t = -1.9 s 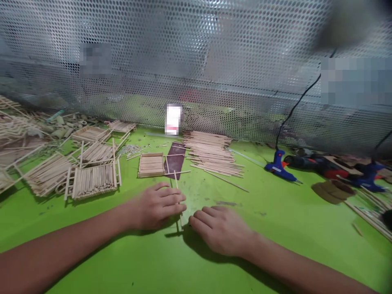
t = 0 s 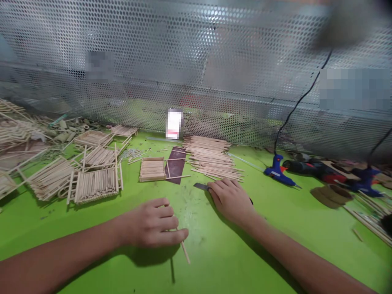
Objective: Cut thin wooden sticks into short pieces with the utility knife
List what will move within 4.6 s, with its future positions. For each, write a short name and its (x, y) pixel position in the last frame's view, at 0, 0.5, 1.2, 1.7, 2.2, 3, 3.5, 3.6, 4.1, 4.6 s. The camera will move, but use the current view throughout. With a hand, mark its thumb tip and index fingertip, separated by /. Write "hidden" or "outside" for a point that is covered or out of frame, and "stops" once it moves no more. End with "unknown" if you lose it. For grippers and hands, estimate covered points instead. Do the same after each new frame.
thin wooden stick: (179, 236) (190, 231) (193, 215) (202, 215) (208, 216) (207, 221) (211, 218) (210, 217) (210, 217) (194, 219)
left hand: (177, 232)/(184, 232) (182, 233)/(189, 232) (181, 214)/(179, 216) (182, 222)/(189, 216) (181, 222)/(191, 220) (187, 220)/(184, 221) (157, 192)/(169, 196) (149, 174)/(155, 176) (113, 157)/(105, 165) (125, 170)/(117, 178)
right hand: (211, 188)/(208, 188) (192, 231)/(191, 230) (198, 215)/(198, 218) (200, 218)/(199, 221) (203, 224)/(194, 222) (198, 225)/(196, 227) (195, 221)/(196, 225) (195, 220)/(197, 224) (195, 220)/(196, 224) (192, 224)/(187, 222)

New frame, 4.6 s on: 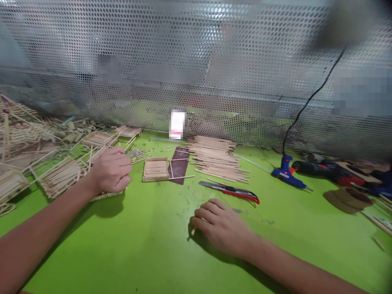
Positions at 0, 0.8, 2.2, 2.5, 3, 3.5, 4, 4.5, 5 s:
red and black utility knife: (230, 191) (230, 191) (212, 213) (212, 219) (212, 220) (212, 221) (211, 221) (213, 221) (208, 219)
thin wooden stick: (197, 220) (184, 198) (183, 202) stops
left hand: (129, 170)/(121, 178) (134, 176)/(126, 183) (175, 219)/(188, 206) (175, 219)/(188, 207) (176, 215)/(190, 207) (177, 216)/(190, 211) (177, 217)/(188, 210) (183, 222)/(177, 224) (178, 222)/(173, 227)
right hand: (196, 226)/(190, 223) (192, 225)/(183, 205) (205, 216)/(197, 216) (203, 224)/(196, 224) (203, 225)/(196, 225) (201, 225)/(194, 224) (200, 224)/(193, 224) (201, 224)/(196, 225) (197, 222)/(191, 224)

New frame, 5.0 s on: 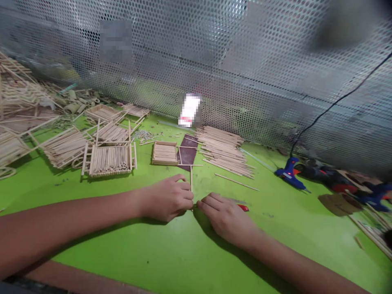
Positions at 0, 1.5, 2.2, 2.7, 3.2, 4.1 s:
red and black utility knife: (216, 207) (215, 209) (212, 208) (208, 209) (210, 209) (207, 208)
thin wooden stick: (192, 189) (189, 188) (188, 187) (185, 187) stops
left hand: (186, 207)/(181, 211) (191, 212)/(192, 198) (188, 204)/(180, 208) (185, 210)/(186, 202) (186, 210)/(188, 201) (181, 203)/(175, 206)
right hand: (204, 209)/(197, 210) (201, 211)/(199, 211) (201, 210)/(193, 211) (192, 212)/(190, 212) (195, 212)/(192, 212) (195, 211)/(188, 210)

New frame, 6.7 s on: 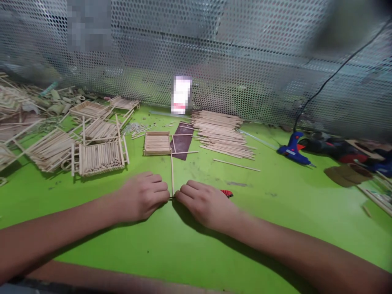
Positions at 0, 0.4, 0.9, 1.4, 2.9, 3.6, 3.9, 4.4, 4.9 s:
red and black utility knife: (197, 196) (204, 207) (205, 207) (222, 213) (221, 171) stops
thin wooden stick: (172, 178) (169, 179) (165, 195) (156, 195) (182, 188) (185, 190) (185, 190) (185, 191) (187, 186)
left hand: (167, 196)/(160, 203) (166, 196)/(181, 190) (167, 196)/(170, 203) (164, 199)/(166, 203) (167, 192)/(174, 187) (166, 195)/(174, 192) (167, 194)/(174, 193) (165, 192)/(175, 193) (165, 192)/(178, 187)
right hand: (180, 202)/(179, 203) (185, 202)/(183, 204) (188, 201)/(185, 207) (196, 182)/(196, 193) (186, 189)/(189, 193) (186, 189)/(195, 195) (187, 191)/(197, 197) (183, 190)/(189, 193) (186, 188)/(186, 191)

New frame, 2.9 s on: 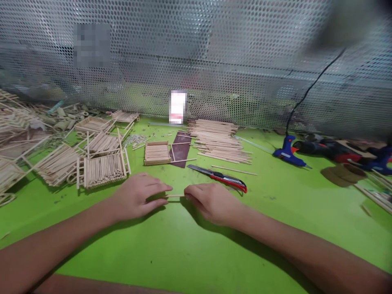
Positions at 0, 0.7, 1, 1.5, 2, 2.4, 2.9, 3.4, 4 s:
thin wooden stick: (183, 196) (185, 197) (185, 198) (185, 198) (187, 193) (188, 194) (190, 193) stops
left hand: (168, 201)/(174, 195) (167, 204)/(174, 200) (168, 202)/(174, 201) (165, 201)/(175, 201) (165, 200)/(178, 195) (170, 200)/(179, 193) (166, 193)/(168, 193) (125, 162)/(129, 167) (108, 150)/(97, 159)
right hand: (186, 197)/(190, 200) (186, 197)/(196, 203) (187, 198)/(197, 204) (183, 198)/(189, 201) stops

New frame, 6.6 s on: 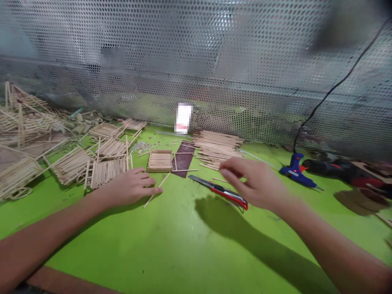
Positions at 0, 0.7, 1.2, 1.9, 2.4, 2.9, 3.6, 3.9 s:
red and black utility knife: (219, 190) (220, 184) (206, 218) (208, 217) (209, 218) (208, 219) (203, 216) (203, 216)
thin wooden stick: (157, 189) (180, 203) (180, 200) (179, 200) (179, 200) (179, 199) (176, 198) (176, 198)
left hand: (150, 186)/(161, 190) (179, 206)/(179, 207) (181, 201)/(182, 201) (180, 203)/(181, 204) (178, 213)/(174, 213) (177, 219)/(171, 223) (173, 217)/(166, 222) (176, 224)/(179, 208)
right hand: (219, 175)/(219, 173) (212, 182)/(211, 182) (202, 218)/(196, 218) (200, 220)/(197, 224) (198, 222)/(196, 225) (197, 222)/(195, 225) (189, 220)/(190, 223) (188, 221)/(186, 221)

